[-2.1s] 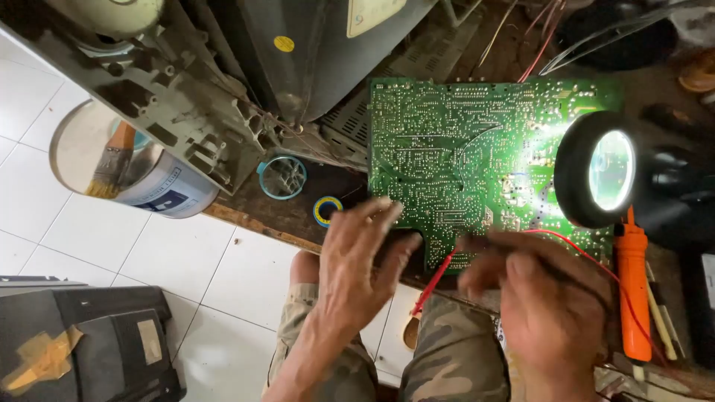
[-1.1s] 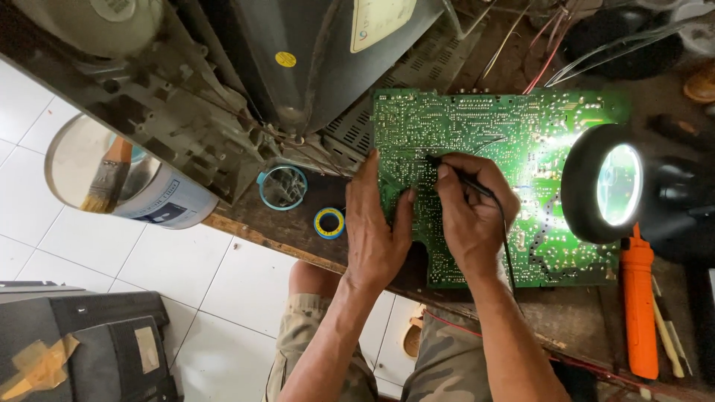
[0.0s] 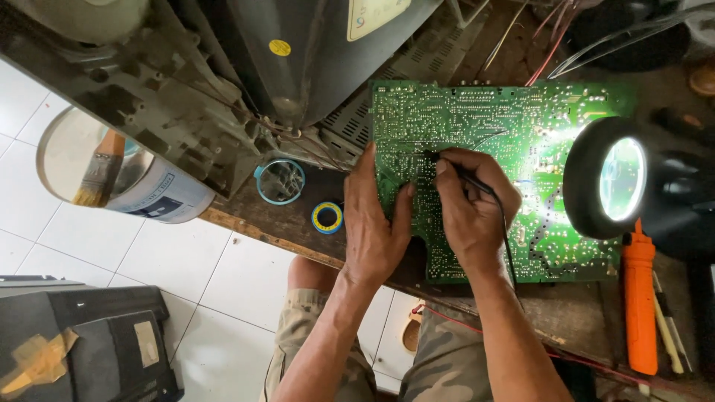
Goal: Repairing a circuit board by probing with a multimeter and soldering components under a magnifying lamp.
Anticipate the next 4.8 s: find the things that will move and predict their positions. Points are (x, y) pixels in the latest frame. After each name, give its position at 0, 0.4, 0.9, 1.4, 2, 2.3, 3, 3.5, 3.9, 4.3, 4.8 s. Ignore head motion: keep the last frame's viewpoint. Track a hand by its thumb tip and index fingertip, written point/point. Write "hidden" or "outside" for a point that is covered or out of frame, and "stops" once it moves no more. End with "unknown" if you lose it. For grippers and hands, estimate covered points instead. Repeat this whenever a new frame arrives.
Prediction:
black multimeter probe: (460, 171) (459, 174) (460, 177) (452, 185) (451, 180) stops
right hand: (446, 163)/(444, 156) (444, 165)/(443, 158) (444, 166)/(443, 161) (432, 168)/(432, 162) (434, 162)/(431, 156) stops

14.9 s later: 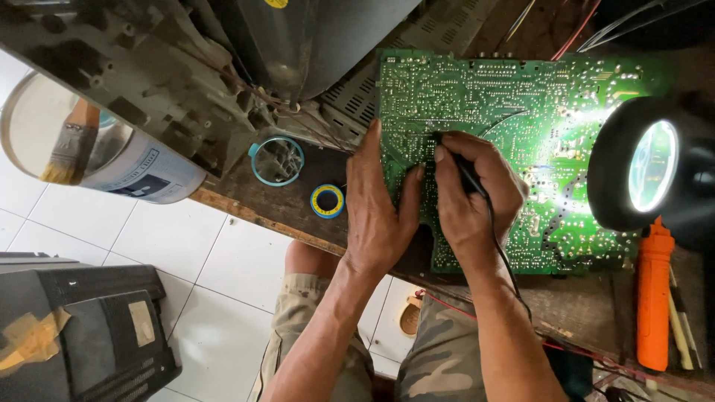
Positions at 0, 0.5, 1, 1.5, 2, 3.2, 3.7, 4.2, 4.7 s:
black multimeter probe: (463, 164) (461, 163) (461, 164) (461, 165) (462, 164) (482, 177) (600, 295) outside outside
left hand: (416, 167)/(373, 120) (418, 167)/(374, 121) (415, 166)/(370, 119) (417, 167)/(373, 120) (417, 168)/(372, 120) (419, 166)/(375, 119) (425, 175)/(382, 130) (432, 188)/(390, 145) (87, 144)/(27, 120)
right hand: (449, 145)/(445, 139) (448, 146)/(447, 140) (445, 146)/(446, 142) (445, 147)/(446, 143) (445, 146)/(445, 140) (465, 144)/(463, 136) (546, 265)/(549, 242) (583, 298)/(553, 297) (567, 302)/(543, 298)

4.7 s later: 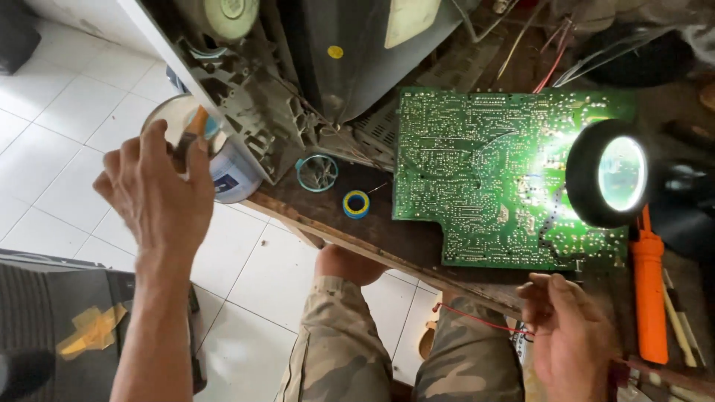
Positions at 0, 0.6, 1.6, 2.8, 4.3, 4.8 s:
paintbrush with orange wooden handle: (188, 136) (271, 222) (473, 96) (464, 103) (477, 98) (509, 236)
left hand: (199, 141)/(164, 125) (247, 266)/(263, 268) (439, 225)/(398, 172) (440, 223)/(395, 170) (439, 225)/(393, 173) (450, 257)/(392, 176)
right hand: (554, 281)/(534, 280) (471, 295)/(455, 276) (446, 107)/(451, 117) (438, 118)/(447, 124) (445, 107)/(446, 116) (490, 249)/(473, 240)

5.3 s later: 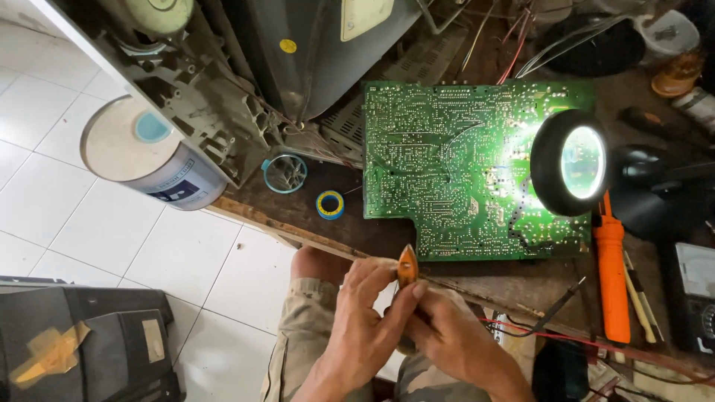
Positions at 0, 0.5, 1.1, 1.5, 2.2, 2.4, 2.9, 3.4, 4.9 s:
paintbrush with orange wooden handle: (408, 285) (70, 82) (131, 121) (115, 153) stops
black magnifying lamp: (574, 163) (574, 163) (574, 163) (574, 163) (576, 146) (577, 152) stops
left hand: (418, 287)/(412, 279) (73, 79)/(84, 83) (146, 123)/(137, 125) (210, 155)/(183, 130) (402, 192)/(358, 160) (403, 191)/(360, 160) (403, 194)/(363, 167) (403, 189)/(365, 164) (409, 191)/(378, 153)
right hand: (395, 310)/(410, 324) (420, 333)/(412, 313) (464, 335)/(454, 320) (504, 307)/(498, 296) (588, 197)/(567, 206) (561, 216)/(553, 214) (439, 242)/(451, 227) stops

